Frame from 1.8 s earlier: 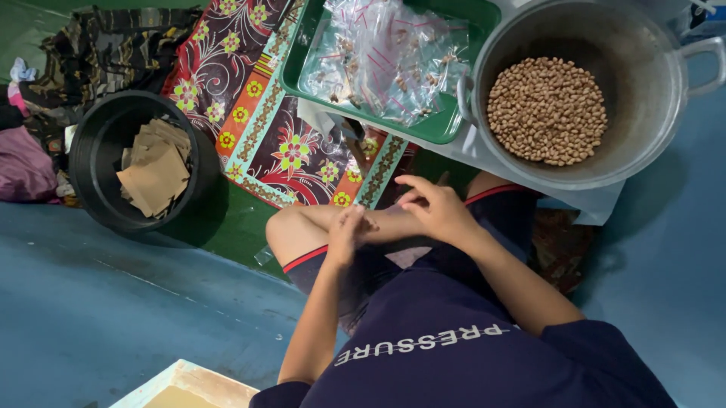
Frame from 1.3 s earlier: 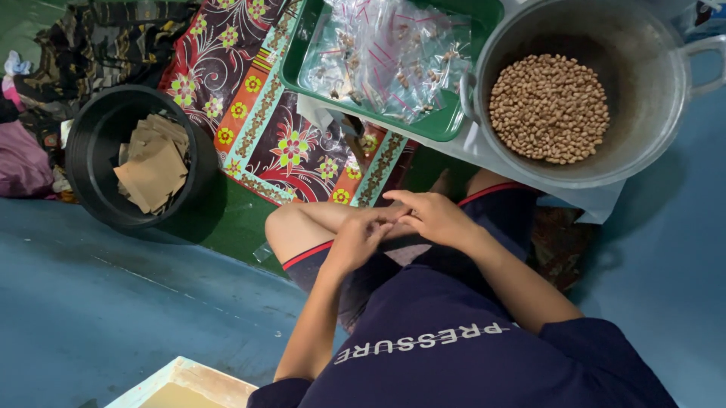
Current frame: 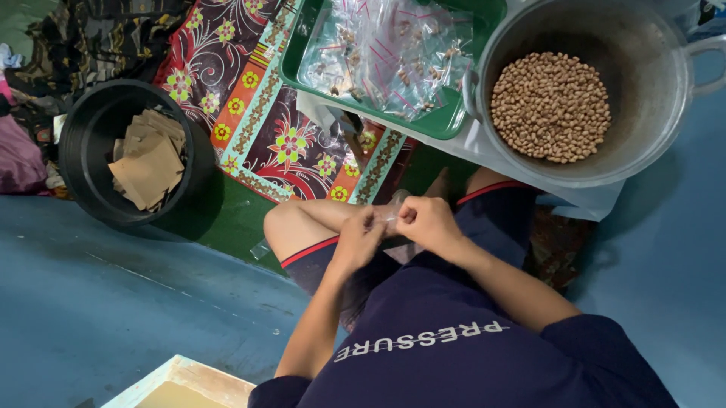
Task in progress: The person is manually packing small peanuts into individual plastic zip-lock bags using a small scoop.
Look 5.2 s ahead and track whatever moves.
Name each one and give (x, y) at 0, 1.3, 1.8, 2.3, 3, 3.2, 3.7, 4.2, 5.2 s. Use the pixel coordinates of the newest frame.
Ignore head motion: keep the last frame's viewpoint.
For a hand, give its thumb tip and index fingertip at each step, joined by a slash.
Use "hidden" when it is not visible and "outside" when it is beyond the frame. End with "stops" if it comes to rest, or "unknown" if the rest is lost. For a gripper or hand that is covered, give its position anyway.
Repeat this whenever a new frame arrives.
small clear zip-lock bag: (387, 215) (574, 76) hidden hidden hidden hidden hidden hidden hidden
left hand: (383, 223)/(380, 225) (375, 217)/(372, 221) (374, 217)/(371, 218) (377, 221)/(374, 217) (395, 218)/(382, 188) (385, 214)/(376, 192) (393, 221)/(383, 202) (386, 215)/(375, 202) (381, 216)/(384, 205)
right hand: (397, 218)/(401, 216) (614, 71)/(616, 69) unknown

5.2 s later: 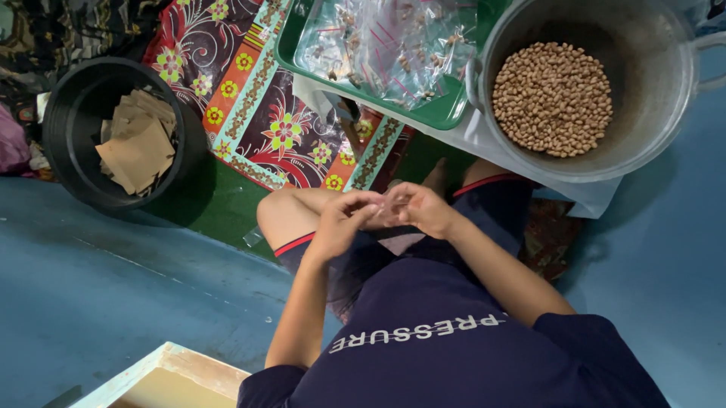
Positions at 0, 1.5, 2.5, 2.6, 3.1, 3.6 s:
small clear zip-lock bag: (387, 206) (386, 202) (382, 197) (383, 199) (394, 204) (592, 62)
left hand: (379, 205)/(382, 194) (387, 208)/(384, 204) (377, 203)/(372, 208) (374, 205)/(370, 208) (375, 214)/(372, 219) (364, 214)/(375, 221)
right hand: (393, 217)/(388, 197) (392, 204)/(391, 198) (390, 203)/(396, 199) (389, 203)/(394, 188) (417, 193)/(413, 184) (640, 69)/(651, 54)

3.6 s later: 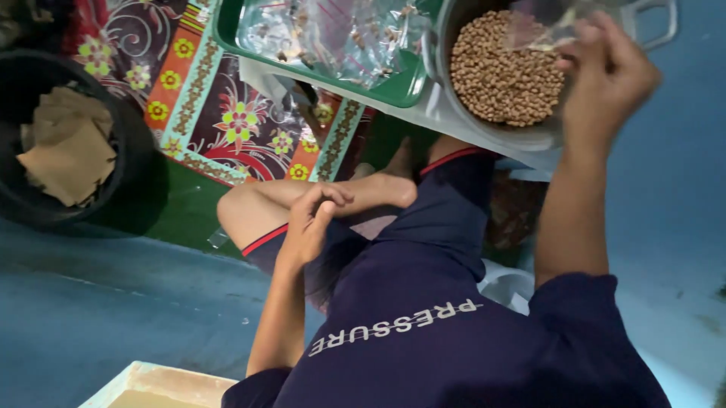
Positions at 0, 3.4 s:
right hand: (587, 29)/(596, 13) (353, 53)/(363, 59)

